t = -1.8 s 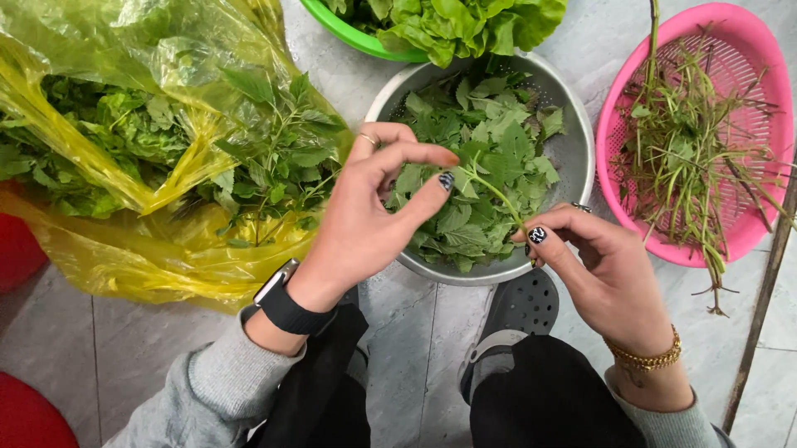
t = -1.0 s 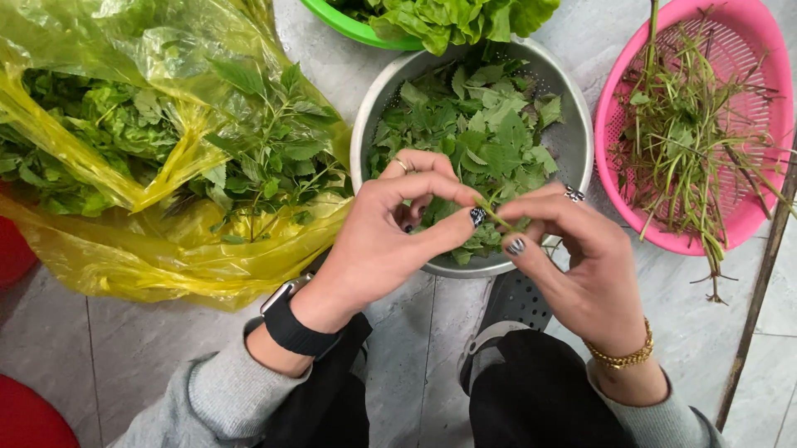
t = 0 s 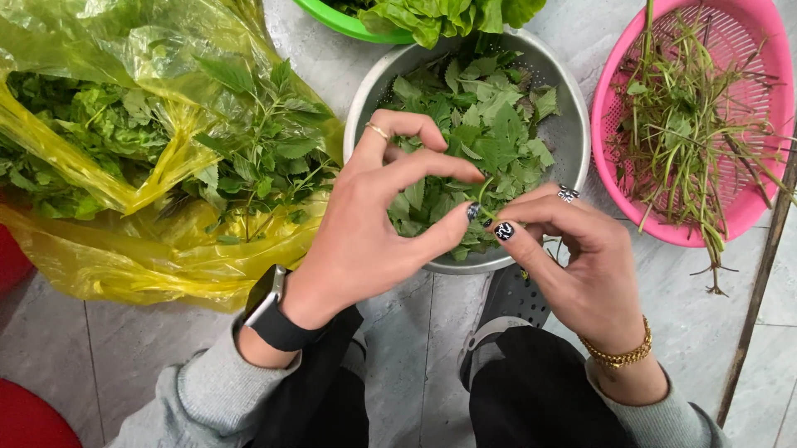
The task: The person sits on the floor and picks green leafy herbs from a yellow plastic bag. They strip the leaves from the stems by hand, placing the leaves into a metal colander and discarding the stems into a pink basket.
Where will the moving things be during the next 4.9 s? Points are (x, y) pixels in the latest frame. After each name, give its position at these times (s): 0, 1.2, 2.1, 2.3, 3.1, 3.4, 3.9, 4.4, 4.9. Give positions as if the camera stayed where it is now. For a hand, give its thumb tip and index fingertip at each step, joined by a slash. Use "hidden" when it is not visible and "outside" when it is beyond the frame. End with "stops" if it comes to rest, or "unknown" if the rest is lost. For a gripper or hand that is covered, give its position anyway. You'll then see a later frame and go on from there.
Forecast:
long leafy herb sprig: (259, 124) (259, 124) (259, 124) (259, 124) (253, 139) (216, 137) (138, 117) (119, 107) (215, 114)
small leafy herb sprig: hidden hidden hidden hidden hidden hidden hidden (252, 216) (333, 241)
left hand: (465, 211)/(476, 177) (467, 223)/(454, 188) (300, 231)/(281, 224) (255, 226)/(263, 228) (261, 228)/(254, 226) (207, 214)/(211, 208) (180, 158)/(173, 141) (164, 141)/(168, 131) (257, 154)/(258, 141)
right hand: (501, 232)/(495, 223) (788, 88)/(795, 53) (438, 296)/(425, 275) (418, 301)/(404, 280) (411, 315)/(396, 291) (411, 321)/(395, 296) (405, 310)/(389, 287) (404, 285)/(387, 272) (364, 247)/(348, 225)

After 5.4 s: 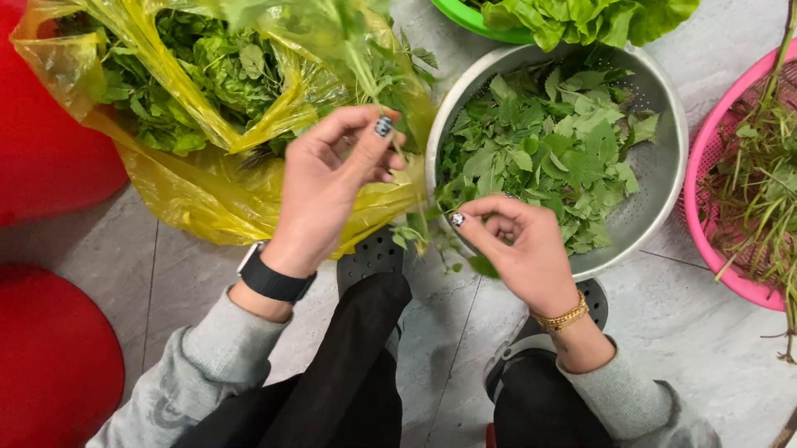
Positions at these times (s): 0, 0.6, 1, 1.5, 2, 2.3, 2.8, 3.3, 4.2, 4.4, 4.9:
long leafy herb sprig: (367, 85) (357, 100) stops
small leafy herb sprig: (448, 236) (515, 249) (529, 249) (540, 243) (562, 246) (560, 242) (562, 249) (563, 246) (574, 209) (545, 215) (546, 217)
left hand: (384, 136)/(391, 117) (485, 236)/(498, 193) (516, 236)/(522, 220) (532, 226)/(536, 213) (553, 238)/(552, 217) (549, 222)/(557, 216) (554, 217)/(566, 201) (545, 212)/(550, 201) (551, 251)/(559, 243) (545, 242)/(552, 232) (548, 240)/(537, 222)
right hand: (459, 226)/(454, 218) (527, 255)/(524, 250) (537, 258)/(535, 252) (554, 252)/(551, 250) (565, 244)/(567, 242) (563, 243)/(565, 239) (576, 241)/(573, 228) (569, 243)/(568, 229) (602, 207)/(613, 171) (606, 221)/(616, 198) (555, 238)/(556, 225)

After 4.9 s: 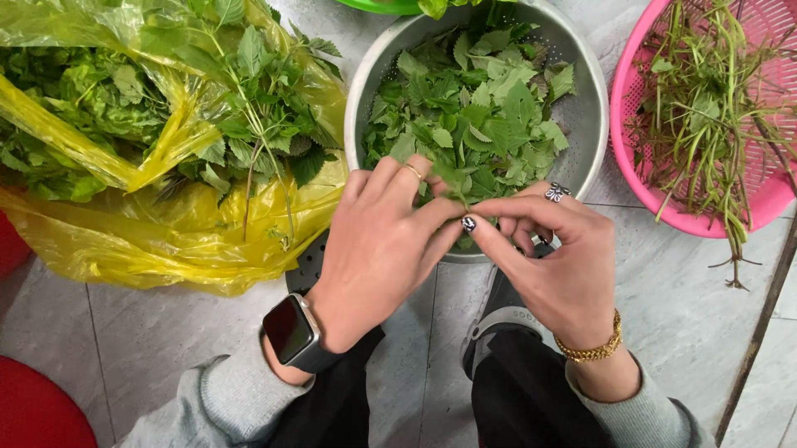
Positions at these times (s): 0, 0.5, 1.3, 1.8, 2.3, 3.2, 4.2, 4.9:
small leafy herb sprig: (461, 202) (481, 185) (471, 225) (462, 230) (463, 236) (461, 209) (476, 192) (473, 194)
left hand: (467, 226)/(455, 209) (463, 221)/(454, 202) (459, 222)/(455, 210) (452, 202)/(459, 184) (472, 208)/(462, 196) (460, 226)/(467, 216) (459, 233)/(460, 225) (442, 194)/(446, 188)
right hand: (474, 222)/(471, 209) (504, 204)/(508, 199) (486, 238)/(486, 232) (490, 242)/(486, 234) (487, 243)/(482, 235) (498, 227)/(495, 220) (506, 213)/(505, 206) (502, 211)/(500, 209)

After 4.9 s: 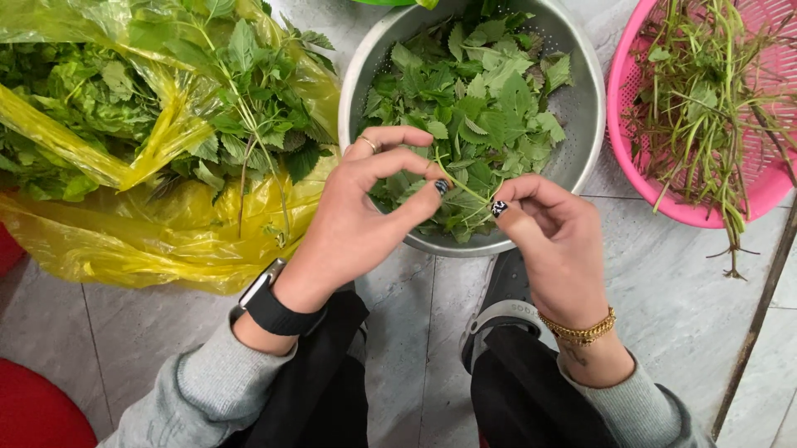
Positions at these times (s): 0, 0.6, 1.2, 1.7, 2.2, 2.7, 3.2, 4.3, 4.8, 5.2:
long leafy herb sprig: (242, 107) (242, 107) (242, 107) (242, 107) (242, 107) (242, 107) (242, 107) (242, 107) (223, 111) (272, 75)
small leafy herb sprig: (468, 189) (484, 180) hidden hidden hidden hidden hidden hidden hidden hidden
short herb stem piece: hidden hidden (466, 211) (489, 188) (486, 197) (492, 199) (489, 202) hidden hidden hidden
left hand: (436, 190)/(440, 183) (471, 225)/(474, 216) (467, 222)/(471, 212) (477, 205)/(478, 193) (472, 215)/(471, 190) (470, 217)/(480, 198) (466, 219)/(466, 211) (261, 169)/(267, 189) (279, 176)/(281, 190) (351, 170)/(360, 166)
right hand: (497, 206)/(495, 204) (504, 206)/(496, 196) (678, 129)/(648, 114) (487, 221)/(484, 206) (486, 224)/(480, 220) (489, 220)/(485, 218) (484, 223)/(483, 224) (539, 190)/(524, 177) (440, 243)/(423, 234) (402, 265)/(380, 240)

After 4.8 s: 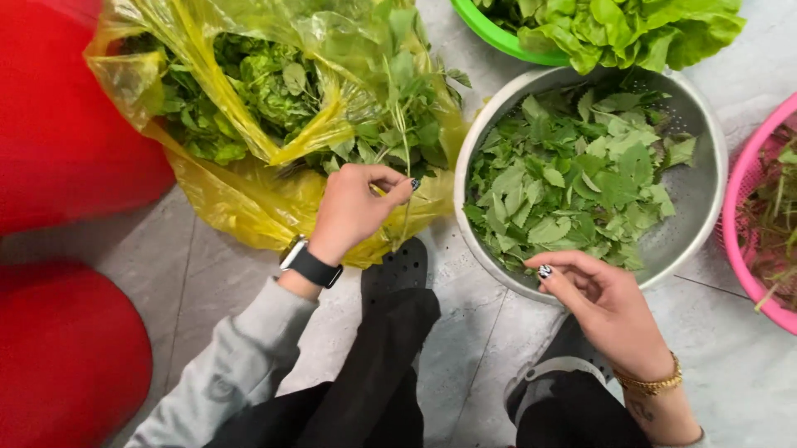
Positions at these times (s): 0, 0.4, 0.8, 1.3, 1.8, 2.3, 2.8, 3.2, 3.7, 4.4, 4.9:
long leafy herb sprig: (401, 118) (512, 105) (592, 117) (704, 115) (672, 123) (695, 125) (701, 124) (708, 124) (706, 125) (642, 131) (705, 185)
left hand: (412, 181)/(408, 193) (518, 192)/(521, 191) (574, 208)/(581, 199) (575, 250)/(575, 238) (577, 253)/(576, 243) (557, 225)/(561, 220) (585, 249)/(598, 240) (578, 249)/(582, 244) (571, 237)/(572, 227) (612, 215)/(622, 208) (615, 289)/(610, 279)
right hand: (544, 278)/(528, 265) (523, 286)/(510, 258) (555, 267)/(556, 254) (608, 258)/(618, 247) (596, 267)/(607, 252) (609, 264)/(614, 248) (611, 264)/(613, 249) (613, 262)/(612, 251) (607, 259)/(605, 250) (562, 282)/(562, 268) (623, 254)/(618, 241)

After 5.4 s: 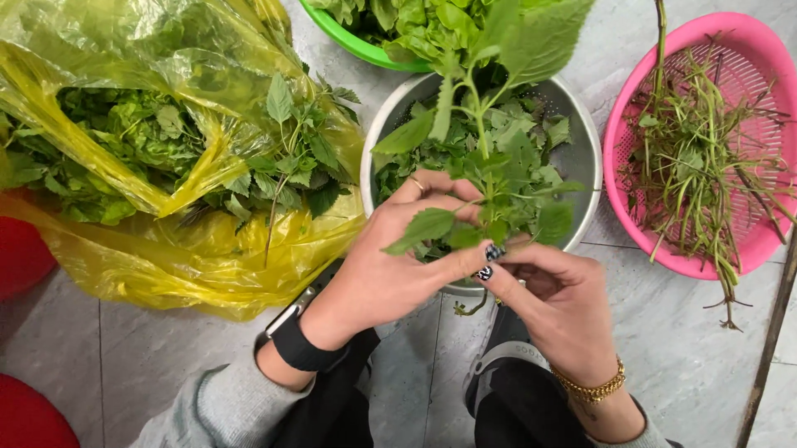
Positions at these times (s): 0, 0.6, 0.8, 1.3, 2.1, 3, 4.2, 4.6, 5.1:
long leafy herb sprig: (488, 174) (512, 177) (508, 179) (488, 176) (510, 176) (483, 188) (486, 191) (479, 191) (492, 187)
left hand: (486, 249)/(481, 222) (460, 242)/(459, 225) (453, 238)/(448, 224) (451, 223)/(449, 225) (440, 232)/(440, 223) (480, 255)/(476, 225) (449, 250)/(445, 239) (439, 227)/(444, 220) (438, 214)/(442, 202)
right hand: (484, 277)/(486, 269) (500, 258)/(499, 244) (499, 259)/(499, 245) (490, 262)/(489, 252) (503, 248)/(519, 218) (492, 256)/(493, 243) (496, 255)/(490, 247) (492, 259)/(485, 246) (498, 251)/(507, 219)

